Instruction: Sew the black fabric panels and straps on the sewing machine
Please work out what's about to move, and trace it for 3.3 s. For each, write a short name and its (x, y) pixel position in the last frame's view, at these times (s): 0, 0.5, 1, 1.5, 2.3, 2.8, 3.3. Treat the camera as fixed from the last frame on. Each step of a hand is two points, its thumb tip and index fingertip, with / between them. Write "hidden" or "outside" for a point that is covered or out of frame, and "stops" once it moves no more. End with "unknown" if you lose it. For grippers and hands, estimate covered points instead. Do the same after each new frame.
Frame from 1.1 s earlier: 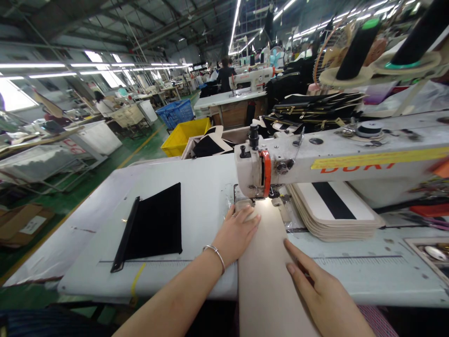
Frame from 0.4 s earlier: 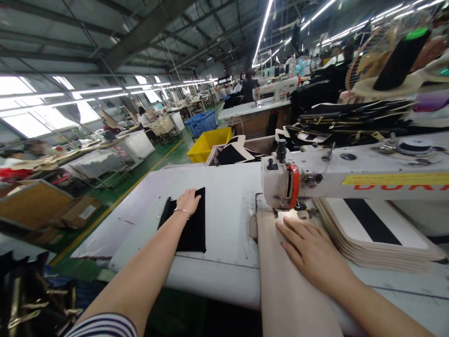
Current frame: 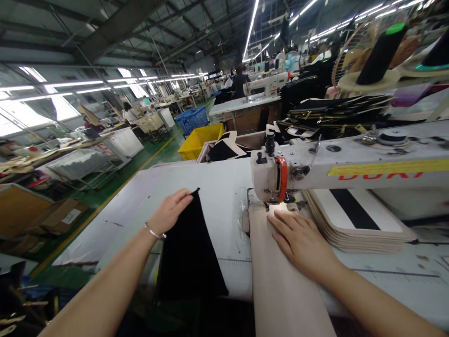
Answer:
black fabric panel with zipper: (188, 255) (245, 275) (253, 272) (252, 272) (249, 255) (252, 271) (253, 249)
beige rounded panel: (282, 276) (296, 287) (302, 288) (303, 288) (292, 268) (296, 278) (291, 263)
left hand: (188, 196)/(191, 201) (261, 220)/(260, 217) (261, 212)/(259, 213) (264, 226)/(271, 219) outside/(285, 306) (273, 296)/(281, 267) (269, 245)/(277, 228)
right hand: (277, 235)/(269, 218) (280, 235)/(271, 217) (275, 237)/(272, 216) (276, 238)/(271, 218) (296, 312)/(284, 278) outside/(291, 314) unknown

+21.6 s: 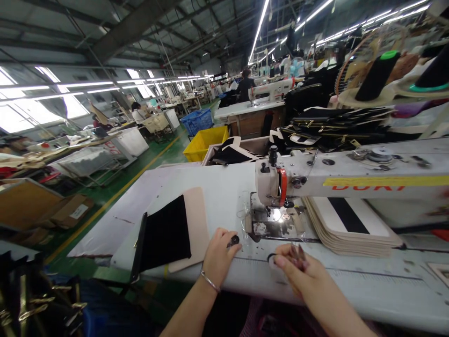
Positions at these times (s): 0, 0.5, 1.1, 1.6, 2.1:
metal bobbin case: (234, 241) (265, 254) (260, 253) (268, 267) (256, 261)
metal thread snips: (298, 257) (296, 260) (313, 277) (313, 269) (304, 275)
left hand: (241, 247)/(242, 237) (268, 258)/(263, 245) (263, 254)/(256, 251) (272, 269)/(265, 261) (262, 266)/(259, 256)
right hand: (281, 258)/(280, 263) (278, 255)/(280, 263) (295, 267)/(301, 279) (295, 261)/(300, 272) (295, 280)/(296, 274)

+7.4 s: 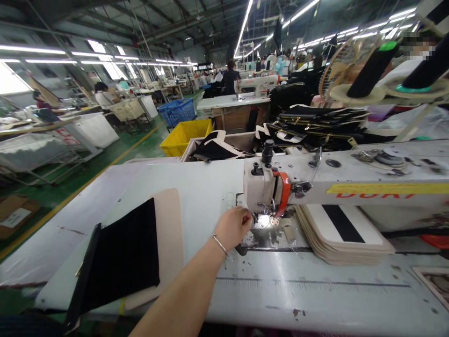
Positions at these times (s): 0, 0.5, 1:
left hand: (248, 222)/(250, 225) (258, 235)/(260, 239) (265, 253)/(271, 258)

